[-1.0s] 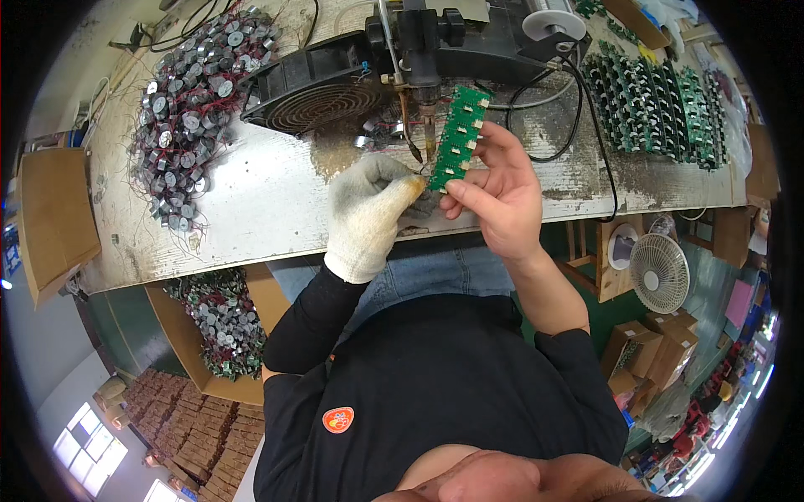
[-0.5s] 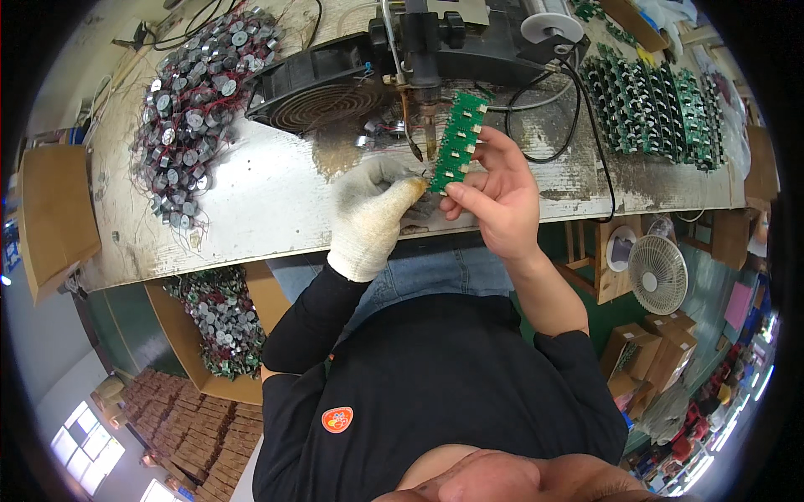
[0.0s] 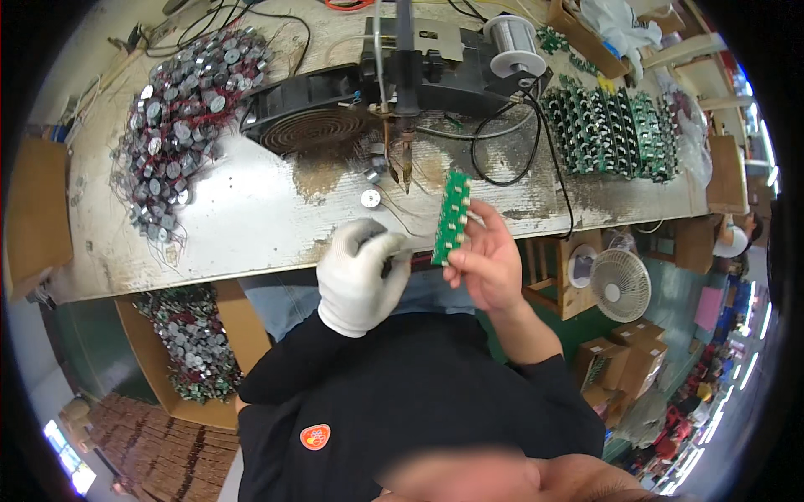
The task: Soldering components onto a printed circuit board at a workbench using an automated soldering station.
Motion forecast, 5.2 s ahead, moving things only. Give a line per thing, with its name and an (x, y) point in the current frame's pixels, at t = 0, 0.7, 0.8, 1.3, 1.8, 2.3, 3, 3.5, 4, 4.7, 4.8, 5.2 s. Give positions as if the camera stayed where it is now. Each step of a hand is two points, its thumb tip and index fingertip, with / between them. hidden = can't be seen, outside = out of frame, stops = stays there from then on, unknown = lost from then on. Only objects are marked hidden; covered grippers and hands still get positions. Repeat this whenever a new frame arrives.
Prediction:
green circuit board strip with wired round components: (451, 217) (300, 300) (289, 291) (225, 192) (223, 178) (224, 177) (226, 179) (229, 182) (204, 204) (182, 376) (187, 381) hidden
left hand: (400, 253)/(398, 238) (323, 324)/(295, 288) (309, 315)/(284, 274) (223, 208)/(235, 186) (206, 202)/(212, 185) (210, 203)/(211, 185) (200, 210)/(203, 187) (200, 218)/(198, 198) (222, 198)/(219, 165) (173, 357)/(175, 347) (192, 369)/(192, 359) (168, 260)/(157, 260)
right hand: (453, 257)/(462, 202) (355, 267)/(348, 267) (339, 254)/(332, 256) (262, 151)/(249, 174) (243, 158)/(241, 169) (234, 164)/(223, 172) (235, 162)/(225, 171) (218, 183)/(221, 170) (193, 238)/(203, 172) (292, 325)/(275, 307) (303, 331)/(288, 316) (332, 328)/(322, 311)

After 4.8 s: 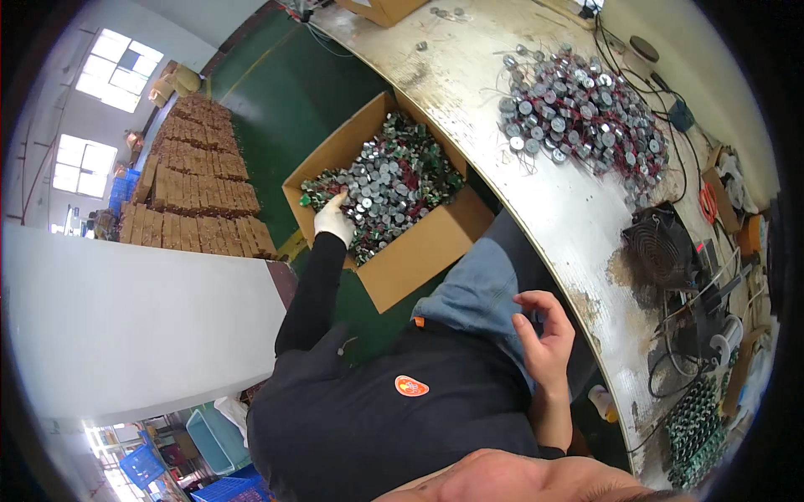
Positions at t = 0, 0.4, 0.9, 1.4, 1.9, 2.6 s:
green circuit board strip: hidden hidden hidden (709, 426) (710, 431) (637, 376)
small round silver component with wires: hidden hidden hidden (522, 179) (561, 226) hidden
left hand: (342, 199)/(347, 194) (490, 156)/(481, 142) (510, 150)/(519, 134) (519, 167)/(524, 158) (570, 215)/(568, 217) (600, 238)/(599, 234)
right hand: (516, 316)/(525, 299) (512, 334)/(519, 318) (551, 365)/(560, 349) (675, 429)/(680, 431) (695, 440)/(698, 438) (629, 407)/(637, 397)

